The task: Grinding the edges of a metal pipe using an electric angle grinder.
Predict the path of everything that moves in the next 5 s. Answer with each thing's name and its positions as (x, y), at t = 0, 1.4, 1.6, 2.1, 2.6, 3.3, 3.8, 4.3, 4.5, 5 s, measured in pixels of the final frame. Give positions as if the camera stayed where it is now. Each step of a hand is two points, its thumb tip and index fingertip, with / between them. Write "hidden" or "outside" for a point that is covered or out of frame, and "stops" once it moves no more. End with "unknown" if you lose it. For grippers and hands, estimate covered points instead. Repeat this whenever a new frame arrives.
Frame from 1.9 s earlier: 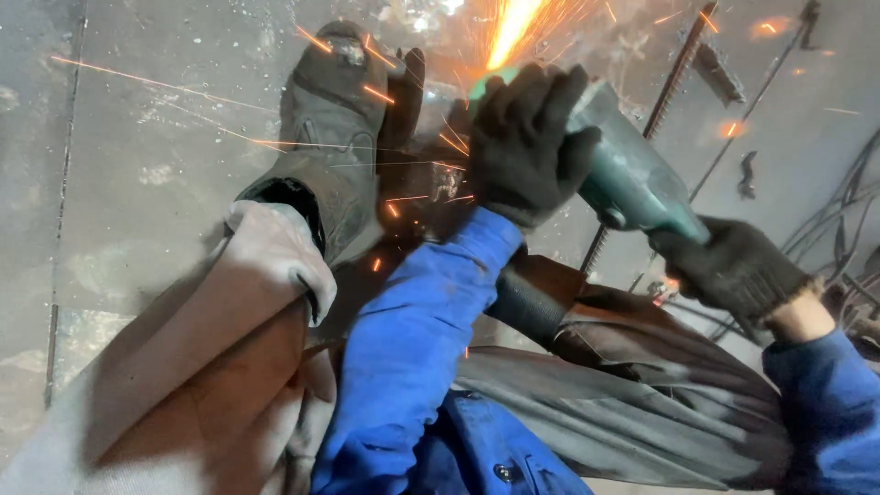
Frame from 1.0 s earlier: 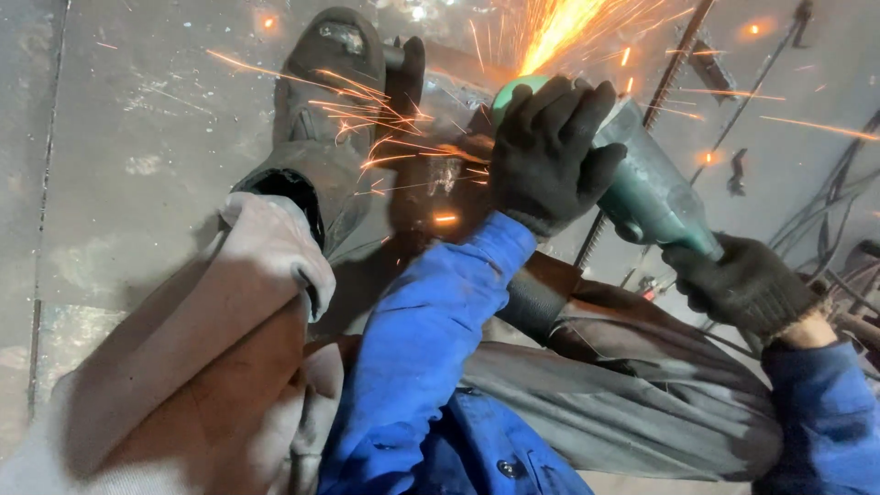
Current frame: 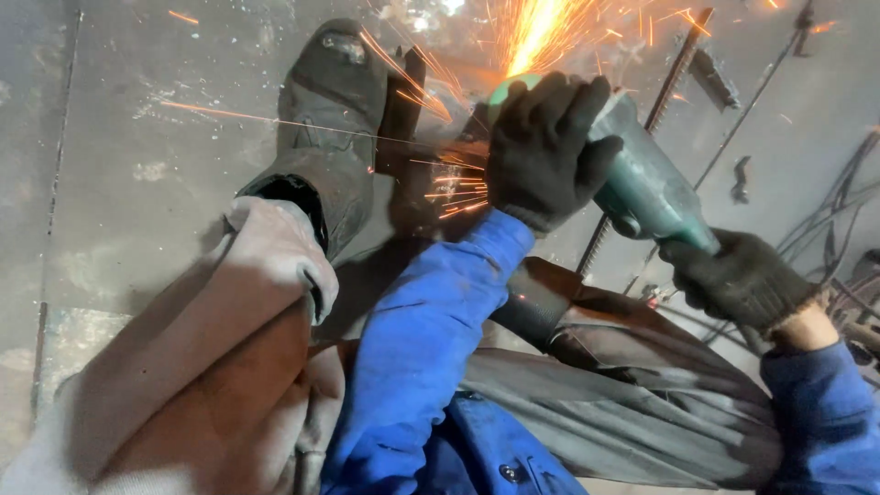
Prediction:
left hand: (621, 137)/(601, 77) (614, 112)/(593, 55) (636, 123)/(618, 68) (610, 136)/(588, 76) (605, 139)/(585, 83) (613, 142)/(600, 86) (612, 147)/(594, 90) (605, 142)/(587, 83) (606, 144)/(586, 84) (605, 147)/(586, 91)
right hand: (669, 256)/(668, 259) (659, 232)/(656, 257) (671, 248)/(666, 270) (658, 252)/(649, 252) (655, 257)/(652, 259) (654, 259)/(659, 275) (657, 261)/(669, 266) (664, 262)/(676, 267) (669, 260)/(679, 266) (662, 257)/(672, 263)

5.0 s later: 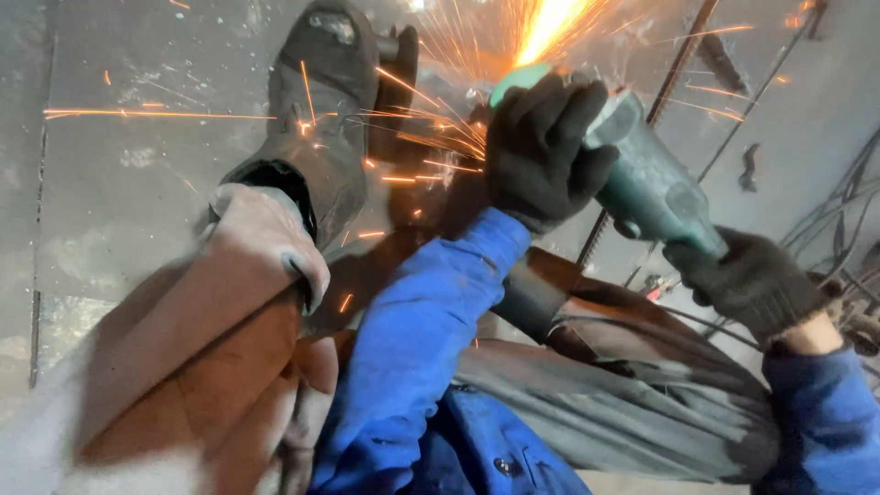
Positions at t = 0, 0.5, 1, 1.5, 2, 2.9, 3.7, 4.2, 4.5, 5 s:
green electric angle grinder: (633, 164) (629, 163) (622, 159) (618, 161) (624, 163) (657, 155) (661, 176) (651, 173) (661, 165) (664, 172)
left hand: (618, 144)/(600, 86) (619, 139)/(605, 82) (617, 130)/(602, 74) (615, 132)/(604, 74) (618, 124)/(602, 70) (649, 126)/(627, 63) (666, 125)/(640, 93) (636, 105)/(644, 79) (634, 95)/(642, 69) (630, 103)/(642, 74)
right hand: (675, 257)/(685, 262) (663, 259)/(668, 267) (655, 250)/(658, 265) (653, 253)/(646, 262) (657, 244)/(650, 252) (696, 241)/(715, 230) (699, 267)/(730, 243) (698, 261)/(721, 243) (707, 260)/(736, 239) (711, 266)/(741, 252)

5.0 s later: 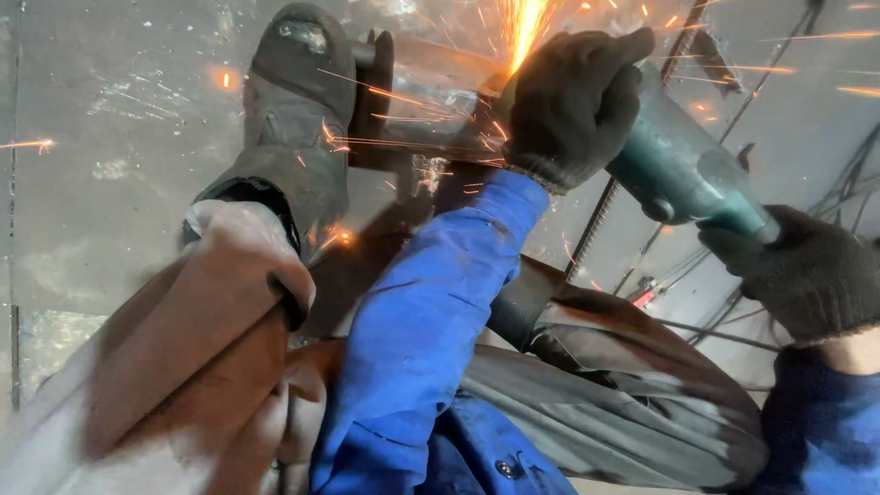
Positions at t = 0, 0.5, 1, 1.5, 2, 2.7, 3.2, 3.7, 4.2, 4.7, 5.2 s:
green electric angle grinder: (664, 148) (654, 144) (646, 138) (639, 127) (632, 124) (633, 135) (637, 141) (646, 151) (637, 146) stops
left hand: (629, 72)/(643, 36) (622, 57)/(640, 29) (623, 50)/(637, 22) (610, 49)/(632, 14) (606, 42)/(623, 15) (621, 53)/(642, 23) (630, 51)/(651, 29) (641, 49)/(645, 53) (624, 64)/(641, 34) (624, 58)/(644, 32) (617, 58)/(633, 29)
right hand: (715, 248)/(743, 232) (698, 248)/(729, 231) (690, 244)/(729, 234) (686, 237)/(720, 225) (689, 239)/(704, 212) (670, 247)/(680, 217) (673, 249)/(671, 226) (698, 240)/(679, 224) (688, 235)/(672, 232) (705, 227)/(678, 219) (700, 246)/(676, 221)

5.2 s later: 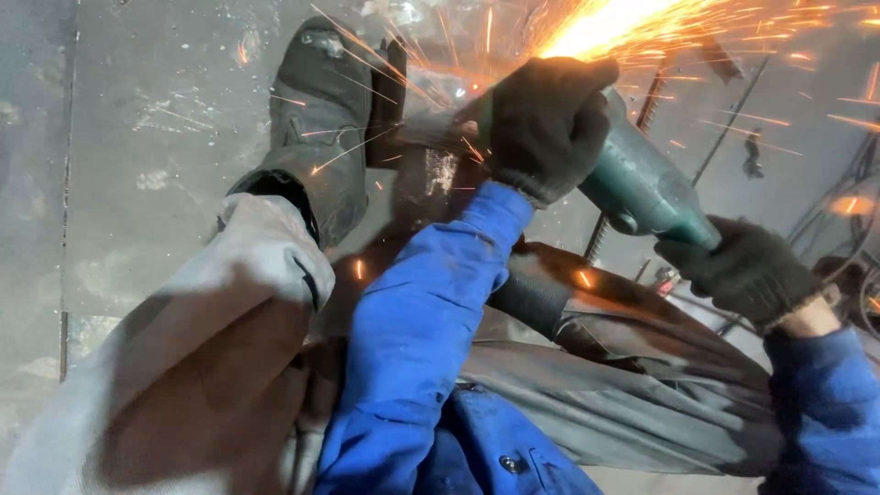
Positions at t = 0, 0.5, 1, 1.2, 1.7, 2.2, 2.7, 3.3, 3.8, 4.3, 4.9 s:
green electric angle grinder: (624, 166) (604, 154) (607, 144) (625, 157) (618, 139) (615, 143) (642, 152) (630, 147) (615, 142) (619, 130) (616, 128)
left hand: (597, 94)/(608, 70) (578, 75)/(587, 50) (584, 71)/(598, 45) (605, 80)/(617, 58) (593, 61)/(608, 44) (593, 58)/(611, 44) (622, 71)/(640, 57) (617, 71)/(630, 48) (590, 58)/(604, 41) (592, 45)/(603, 34) (590, 41)/(602, 20)
right hand: (700, 260)/(677, 236) (652, 244)/(648, 223) (652, 240)/(660, 231) (672, 251)/(673, 249) (676, 251)/(678, 216) (670, 251)/(680, 231) (679, 253)/(684, 248) (662, 244)/(668, 242) (655, 235)/(664, 248) (668, 224)/(680, 240) (661, 226)/(665, 214)

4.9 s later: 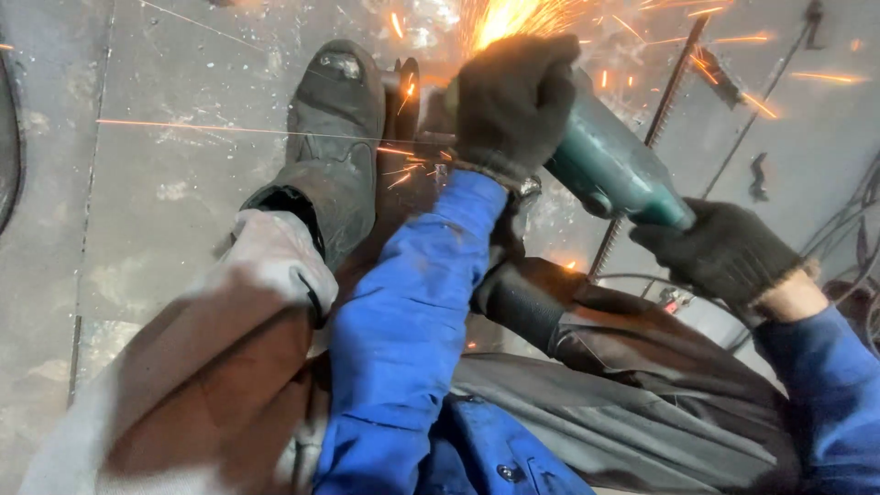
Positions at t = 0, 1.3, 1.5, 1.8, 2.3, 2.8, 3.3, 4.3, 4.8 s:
green electric angle grinder: (594, 146) (622, 160) (617, 163) (624, 161) (636, 156) (632, 155) (641, 158) (620, 148) (613, 144)
left hand: (565, 66)/(575, 46) (594, 86)/(607, 67) (591, 87)/(600, 79) (589, 81)/(600, 64) (636, 104)/(606, 51) (608, 95)/(596, 60) (614, 96)/(606, 63) (588, 80)/(594, 53) (585, 77)/(588, 54)
right hand: (644, 239)/(647, 228) (659, 254)/(680, 246) (658, 260)/(682, 249) (671, 257)/(698, 239) (688, 244)/(708, 235) (680, 256)/(703, 236) (690, 255)/(714, 251) (655, 251)/(693, 251) (657, 255)/(685, 239)

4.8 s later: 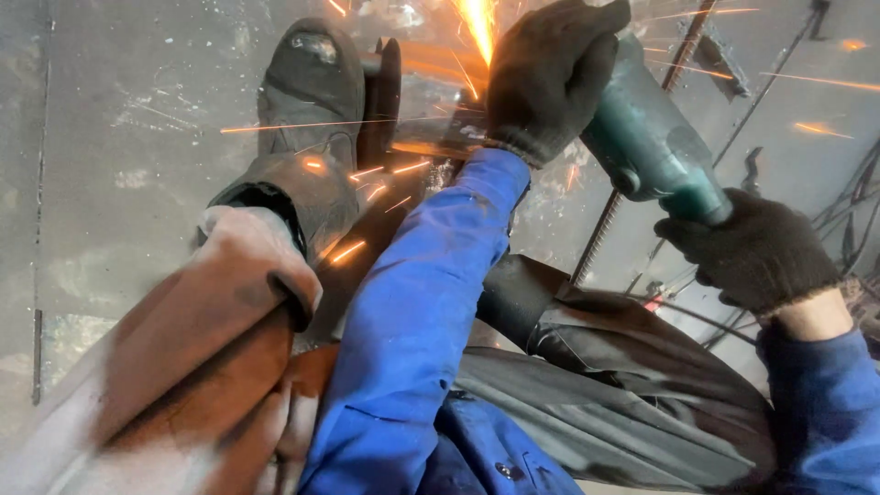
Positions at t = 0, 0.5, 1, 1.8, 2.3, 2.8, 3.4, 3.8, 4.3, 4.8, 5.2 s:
green electric angle grinder: (637, 121) (632, 129) (633, 130) (627, 130) (635, 138) (637, 141) (637, 143) (629, 137) (622, 125) (612, 127) (617, 131)
left hand: (615, 42)/(620, 16) (607, 45)/(612, 14) (604, 51)/(613, 18) (603, 46)/(611, 14) (612, 51)/(618, 24) (609, 60)/(619, 28) (621, 62)/(627, 27) (602, 50)/(611, 12) (591, 39)/(599, 0) (580, 44)/(581, 1) (586, 51)/(587, 12)
right hand: (674, 243)/(702, 226) (661, 240)/(686, 230) (662, 247)/(682, 235) (660, 243)/(661, 231) (663, 248)/(672, 234) (670, 250)/(681, 238) (665, 256)/(675, 248) (664, 246)/(666, 219) (665, 230)/(663, 209) (654, 238)/(655, 222) (664, 245)/(661, 233)

